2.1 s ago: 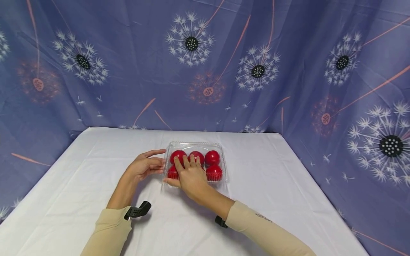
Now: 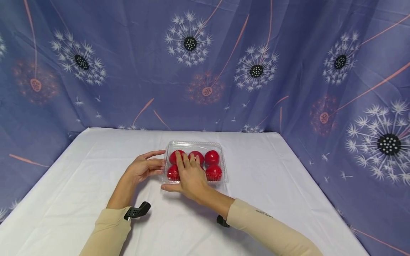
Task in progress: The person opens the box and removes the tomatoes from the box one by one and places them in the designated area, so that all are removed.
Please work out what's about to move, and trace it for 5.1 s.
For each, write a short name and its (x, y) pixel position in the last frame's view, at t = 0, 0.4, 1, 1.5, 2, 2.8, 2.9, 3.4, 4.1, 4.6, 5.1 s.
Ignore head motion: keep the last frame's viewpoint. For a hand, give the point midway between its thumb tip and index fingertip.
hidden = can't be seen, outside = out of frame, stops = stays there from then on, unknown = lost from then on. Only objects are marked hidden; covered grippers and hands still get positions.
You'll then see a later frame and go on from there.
clear plastic clamshell box lid: (194, 160) (195, 160) (195, 160) (195, 160) (196, 160) (196, 159) (196, 159) (196, 159) (195, 153) (196, 144) (196, 135)
right hand: (168, 171) (167, 169) (166, 170) (166, 170) (166, 170) (167, 170) (167, 170) (170, 174) (203, 163) (218, 146) (224, 135)

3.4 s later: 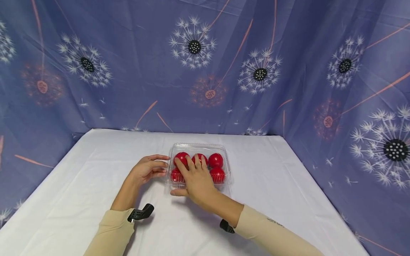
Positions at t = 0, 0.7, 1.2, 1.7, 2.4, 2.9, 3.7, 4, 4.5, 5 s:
clear plastic clamshell box lid: (199, 161) (197, 155) (199, 146) (199, 137) (199, 126) (198, 126) (197, 134) (197, 141) stops
right hand: (173, 177) (206, 166) (221, 149) (227, 137) (226, 134) (223, 133) (223, 142) (223, 145) stops

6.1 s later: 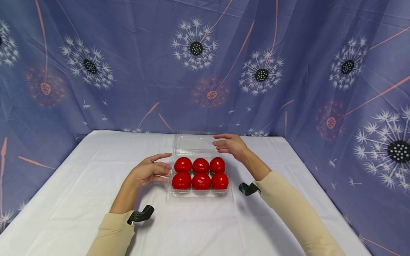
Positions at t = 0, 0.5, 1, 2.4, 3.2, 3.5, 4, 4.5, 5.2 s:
red tomato: (183, 165) (183, 165) (183, 165) (183, 165) (183, 166) (183, 165) (183, 165) (183, 162) (188, 155)
right hand: (214, 140) (198, 143) (185, 152) (182, 165) (182, 166) (183, 166) (182, 167) (182, 164) (188, 156)

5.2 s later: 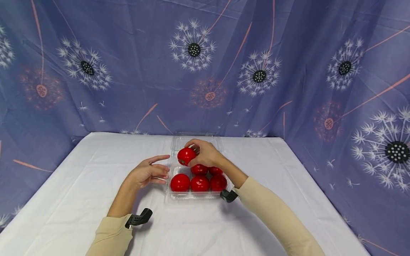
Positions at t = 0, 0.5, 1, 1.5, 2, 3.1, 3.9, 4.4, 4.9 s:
red tomato: (186, 156) (194, 153) (201, 152) (211, 152) (222, 152) (235, 154) (239, 156) stops
right hand: (186, 157) (192, 152) (198, 153) (209, 151) (218, 150) (234, 153) (240, 154) stops

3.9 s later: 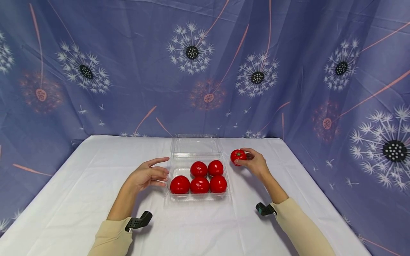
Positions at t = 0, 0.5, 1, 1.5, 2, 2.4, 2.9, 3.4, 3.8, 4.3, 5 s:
right hand: (239, 155) (239, 156) (239, 157) (239, 157) (239, 158) (239, 157) (240, 155) (241, 152) (235, 147) (220, 150) (202, 155)

